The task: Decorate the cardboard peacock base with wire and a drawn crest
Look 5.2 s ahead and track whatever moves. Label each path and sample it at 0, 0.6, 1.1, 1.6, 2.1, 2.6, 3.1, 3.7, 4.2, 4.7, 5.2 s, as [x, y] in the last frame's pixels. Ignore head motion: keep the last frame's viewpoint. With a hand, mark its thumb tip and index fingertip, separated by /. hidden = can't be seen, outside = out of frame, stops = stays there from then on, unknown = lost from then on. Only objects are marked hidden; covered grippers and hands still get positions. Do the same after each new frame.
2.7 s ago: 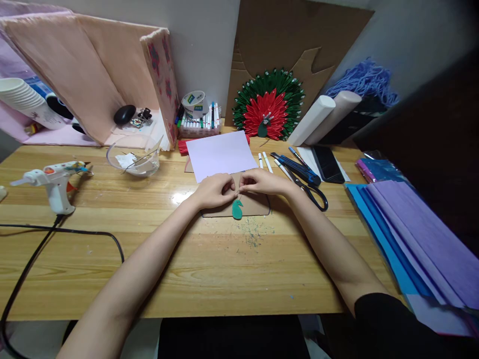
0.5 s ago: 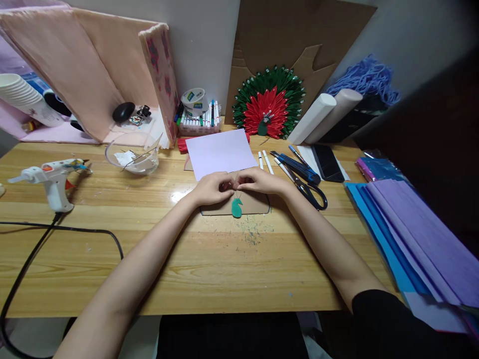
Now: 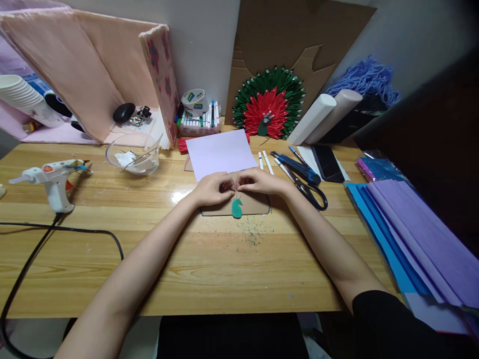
longer thin wire piece: [235, 189] [235, 189] [234, 190] [234, 189] [233, 188] [232, 185] [237, 176] [235, 168] [237, 167] stops
left hand: [233, 193]/[234, 191] [233, 192]/[233, 189] [231, 190]/[236, 190] [228, 188]/[234, 186] [230, 186]/[231, 186] [231, 180]/[231, 182] [233, 180]/[235, 177] [232, 168]/[232, 170] [236, 166]/[235, 168] stops
right hand: [239, 189]/[238, 190] [239, 189]/[236, 189] [241, 184]/[241, 186] [241, 182]/[241, 185] [243, 194]/[241, 190] [243, 190]/[243, 193] [241, 177]/[241, 179] [236, 167]/[238, 170] stops

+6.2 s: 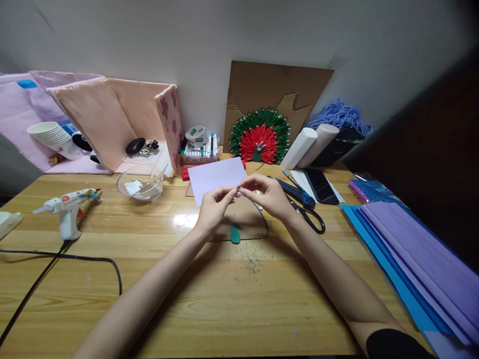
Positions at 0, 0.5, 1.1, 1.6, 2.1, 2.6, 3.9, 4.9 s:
left hand: [238, 190]/[240, 191] [241, 193]/[242, 194] [240, 194]/[240, 196] [240, 193]/[240, 194] [239, 192]/[240, 193] [239, 193]/[241, 193] [241, 194]/[245, 197] [242, 197]/[239, 203]

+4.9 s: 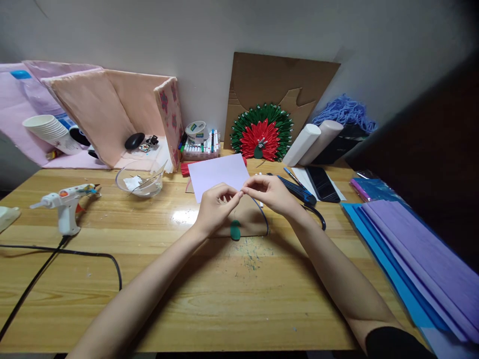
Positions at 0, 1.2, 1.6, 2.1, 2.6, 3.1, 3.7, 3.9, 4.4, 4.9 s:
longer thin wire piece: [242, 191] [228, 199] [228, 201] [230, 201] [229, 201] hidden hidden hidden hidden hidden
left hand: [243, 194]/[240, 200] [226, 194]/[228, 203] stops
right hand: [242, 190]/[243, 192] [240, 208]/[240, 210] [239, 214]/[239, 216] stops

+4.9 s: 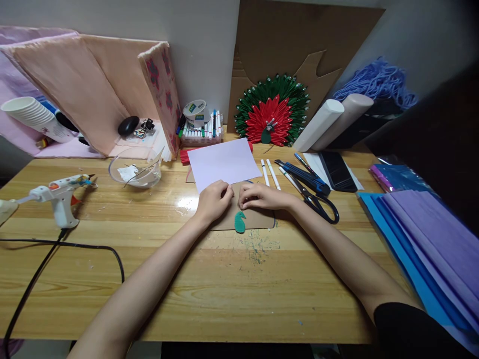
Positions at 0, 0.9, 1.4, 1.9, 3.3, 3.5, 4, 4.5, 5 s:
white hot glue gun: [61, 195] [61, 195] [61, 195] [61, 195] [61, 195] [61, 195] [61, 195] [61, 195] [68, 203]
short thin wire piece: [240, 207] [241, 207] hidden hidden hidden hidden [194, 199] [64, 254] [13, 280]
left hand: [231, 187]/[233, 196] [238, 206]/[241, 204] [233, 201]/[232, 202] [185, 200]/[189, 202] [217, 209]/[218, 206] [215, 207]/[215, 206] [191, 199]/[191, 193] [51, 265]/[60, 246] outside/[18, 277]
right hand: [243, 207]/[242, 211] [246, 208]/[243, 209] [244, 202]/[243, 204] [238, 196]/[241, 197] [217, 210]/[211, 208] [217, 210]/[212, 208] [224, 201]/[223, 202] [107, 231]/[115, 227] [50, 223]/[68, 211]

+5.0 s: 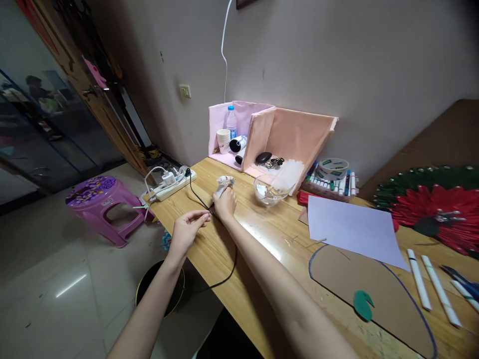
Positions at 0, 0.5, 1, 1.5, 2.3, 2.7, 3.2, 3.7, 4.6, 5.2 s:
white hot glue gun: [224, 185] [285, 222] [334, 253] [336, 255] [337, 254] [337, 256] [333, 253] [278, 221] [225, 190] [225, 190]
short thin wire piece: [211, 213] [228, 215] [273, 226] [274, 229] [274, 228] [274, 228] [272, 226] [232, 201] [306, 241] [402, 302]
left hand: [210, 215]/[208, 213] [229, 217]/[224, 211] [274, 231]/[265, 223] [277, 231]/[267, 223] [275, 232]/[266, 223] [276, 231]/[266, 222] [275, 229]/[264, 220] [234, 205]/[224, 197] [306, 240]/[307, 226] [415, 313]/[419, 286]
right hand: [215, 192]/[221, 190] [283, 235]/[270, 231] [339, 272]/[315, 271] [341, 275]/[318, 279] [344, 275]/[322, 279] [343, 276]/[321, 281] [340, 273]/[318, 277] unknown

